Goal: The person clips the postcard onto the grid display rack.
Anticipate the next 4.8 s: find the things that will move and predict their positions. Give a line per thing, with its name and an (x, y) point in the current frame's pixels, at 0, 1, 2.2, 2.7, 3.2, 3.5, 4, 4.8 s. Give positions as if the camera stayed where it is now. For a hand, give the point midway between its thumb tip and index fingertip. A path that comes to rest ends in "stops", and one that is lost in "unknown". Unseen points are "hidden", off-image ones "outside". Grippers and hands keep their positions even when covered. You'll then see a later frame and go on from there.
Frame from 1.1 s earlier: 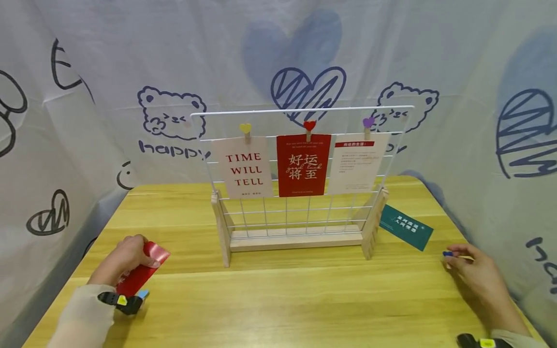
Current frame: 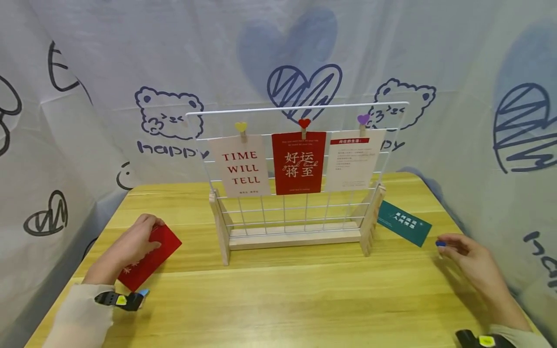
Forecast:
red postcard with white Chinese text: (152, 258) (173, 242) (201, 248) (230, 246) (258, 240) (269, 234) (291, 224) (322, 220)
wooden clip with dark blue heart: (442, 244) (430, 237) (401, 222) (393, 222) (382, 219) (378, 216) (367, 210) (355, 204)
left hand: (167, 232) (179, 215) (204, 226) (234, 229) (260, 224) (268, 219) (289, 214) (319, 213)
right hand: (429, 238) (416, 232) (388, 220) (381, 219) (372, 218) (367, 216) (357, 210) (348, 203)

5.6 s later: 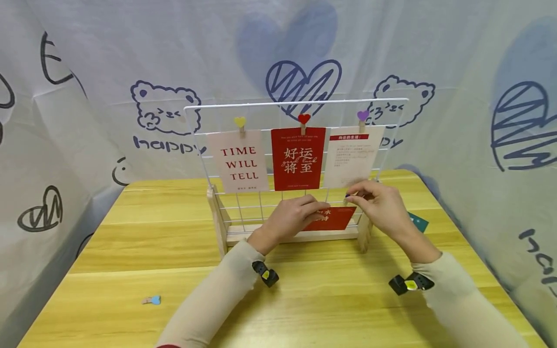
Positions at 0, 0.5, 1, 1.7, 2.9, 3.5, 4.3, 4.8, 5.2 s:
wooden clip with dark blue heart: (348, 197) (342, 200) stops
left hand: (323, 210) (325, 201) (325, 200) (324, 201) (323, 201) (321, 203) (318, 207) (313, 216) (303, 224)
right hand: (343, 195) (338, 197) (337, 191) (333, 194) (333, 194) (333, 195) (340, 200) (348, 204) (356, 207)

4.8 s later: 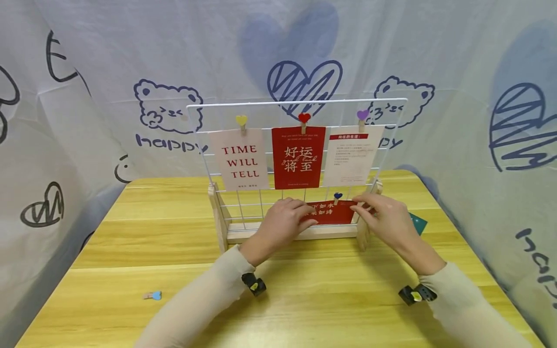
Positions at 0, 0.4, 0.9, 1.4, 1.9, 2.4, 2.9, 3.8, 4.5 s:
dark green postcard with white text: (418, 223) (418, 223) (418, 223) (418, 223) (418, 223) (418, 223) (399, 217) stops
left hand: (312, 215) (303, 222) (278, 230) (247, 237) (223, 242) (200, 254) (186, 270) (174, 285) (170, 286)
right hand: (347, 203) (355, 206) (373, 204) (391, 202) (397, 208) (400, 213) (400, 216) (402, 222) (404, 224)

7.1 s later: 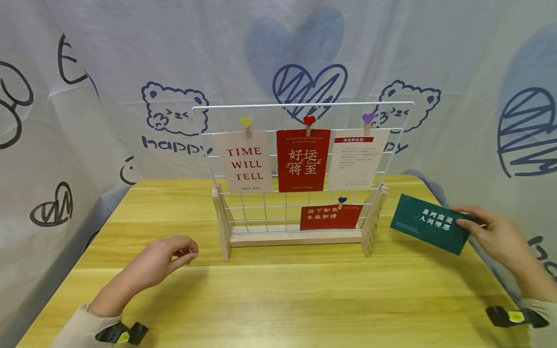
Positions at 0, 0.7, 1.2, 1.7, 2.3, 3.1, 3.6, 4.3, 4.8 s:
dark green postcard with white text: (431, 224) (424, 230) (400, 233) (372, 232) (344, 235) (308, 234) (290, 226) (276, 222) (270, 220)
wooden clip with light blue heart: hidden (196, 255) (205, 249) (214, 245) (228, 235) (246, 222) (254, 217) (260, 212) (261, 209)
left hand: (200, 253) (205, 246) (212, 241) (220, 237) (231, 228) (249, 216) (256, 211) (262, 206) (263, 203)
right hand: (444, 212) (440, 216) (417, 216) (390, 218) (360, 217) (324, 216) (309, 212) (293, 209) (284, 209)

